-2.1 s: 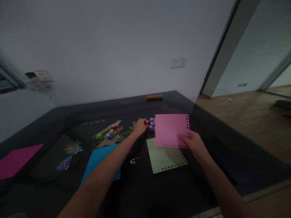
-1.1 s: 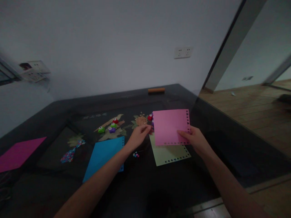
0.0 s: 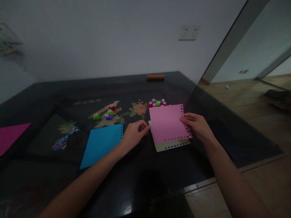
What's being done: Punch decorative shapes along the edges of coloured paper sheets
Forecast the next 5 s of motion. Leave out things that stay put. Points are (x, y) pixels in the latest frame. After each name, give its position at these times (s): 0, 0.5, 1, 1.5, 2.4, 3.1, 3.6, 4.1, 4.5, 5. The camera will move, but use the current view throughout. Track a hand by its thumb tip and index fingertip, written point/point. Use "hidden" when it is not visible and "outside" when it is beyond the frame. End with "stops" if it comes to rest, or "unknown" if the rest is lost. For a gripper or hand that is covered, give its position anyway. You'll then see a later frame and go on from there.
light pink paper sheet: (169, 123) (168, 130) (168, 131) stops
left hand: (150, 127)/(148, 131) (151, 137)/(152, 130) (155, 143)/(155, 129) (156, 144)/(155, 130) (157, 145)/(155, 130) (156, 141)/(154, 127) (107, 128)/(108, 128) (95, 130)/(98, 127) (95, 133)/(98, 124) (100, 143)/(100, 125)
right hand: (180, 119)/(180, 116) (178, 124)/(179, 121) (177, 125)/(178, 122) (178, 123)/(179, 122) (179, 125)/(179, 122) (179, 124)/(179, 122) (180, 121)/(180, 122) (179, 116)/(179, 115) (139, 116)/(137, 115) (120, 135)/(118, 123)

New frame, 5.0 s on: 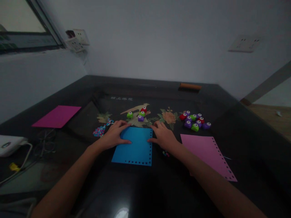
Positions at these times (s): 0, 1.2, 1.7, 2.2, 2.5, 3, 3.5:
blue paper sheet: (134, 145) (138, 142) (137, 140) (142, 137) (149, 130) (150, 130) (151, 136)
left hand: (131, 142)/(132, 125) (134, 138)/(134, 125) (129, 126)/(127, 121) (129, 125)/(130, 123) (138, 139)/(136, 144) (142, 149)/(139, 154) (145, 156)/(144, 159)
right hand: (149, 141)/(149, 128) (153, 135)/(152, 131) (152, 130)/(158, 133) (155, 124)/(161, 129) (163, 118)/(168, 122) (163, 117)/(168, 122) (165, 119)/(169, 122)

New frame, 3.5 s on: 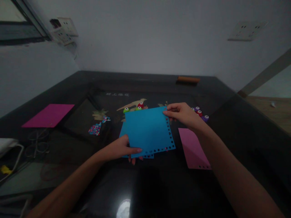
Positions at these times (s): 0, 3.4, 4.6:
blue paper sheet: (148, 131) (154, 130) (148, 118)
red craft punch: (141, 105) hidden (175, 143)
left hand: (143, 151)/(142, 154) (149, 152)/(148, 157) (161, 141)/(160, 147)

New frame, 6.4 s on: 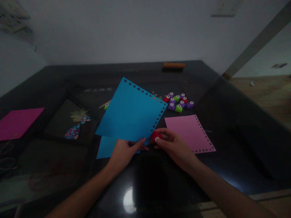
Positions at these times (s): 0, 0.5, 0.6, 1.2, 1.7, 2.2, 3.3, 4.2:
blue paper sheet: (131, 111) (134, 112) (139, 113) (135, 114) stops
left hand: (146, 139)/(145, 141) (146, 139)/(147, 142) (146, 139)/(147, 141) (147, 141)/(148, 143) (148, 141)/(148, 145) stops
right hand: (154, 140)/(155, 133) (154, 143)/(154, 132) (154, 144)/(153, 133) (151, 144)/(153, 134) (151, 143)/(153, 137) (151, 143)/(154, 139) stops

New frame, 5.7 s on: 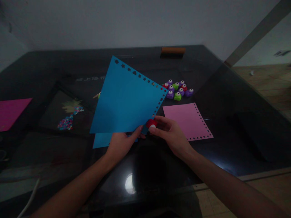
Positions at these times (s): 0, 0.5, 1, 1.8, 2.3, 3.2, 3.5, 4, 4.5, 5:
blue paper sheet: (126, 99) (128, 100) (128, 102) (128, 104) (127, 103) (127, 104) (126, 104) (125, 103) (123, 109) (151, 172)
left hand: (142, 127)/(143, 129) (143, 128)/(143, 131) (141, 129)/(142, 137) (142, 131)/(143, 135) (139, 132)/(141, 130) (140, 135)/(143, 131) (140, 134)/(142, 132) (139, 133)/(142, 129) (139, 133)/(141, 129) (133, 135)/(143, 132)
right hand: (148, 130)/(149, 120) (148, 131)/(149, 123) (148, 131)/(149, 123) (147, 131)/(150, 125) (148, 132)/(149, 123) (148, 131)/(150, 124) (148, 131)/(150, 125) (147, 133)/(148, 123) (148, 136)/(148, 123) (157, 137)/(150, 128)

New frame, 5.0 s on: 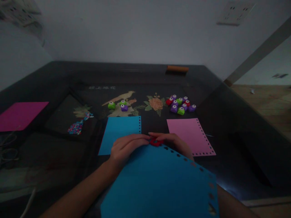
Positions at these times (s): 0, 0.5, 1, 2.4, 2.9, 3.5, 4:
blue paper sheet: (157, 185) (155, 172) hidden hidden (139, 119) (128, 111) (132, 111)
red craft punch: (156, 141) (158, 153) (160, 158) (164, 130) (175, 129) (196, 110) (192, 110)
left hand: (141, 146)/(150, 144) (140, 158)/(152, 154) unknown
right hand: (163, 150)/(157, 141) (166, 163)/(159, 151) (168, 163)/(159, 155) (163, 136)/(163, 124) (168, 130)/(168, 123) (191, 114)/(196, 107) (189, 113)/(191, 110)

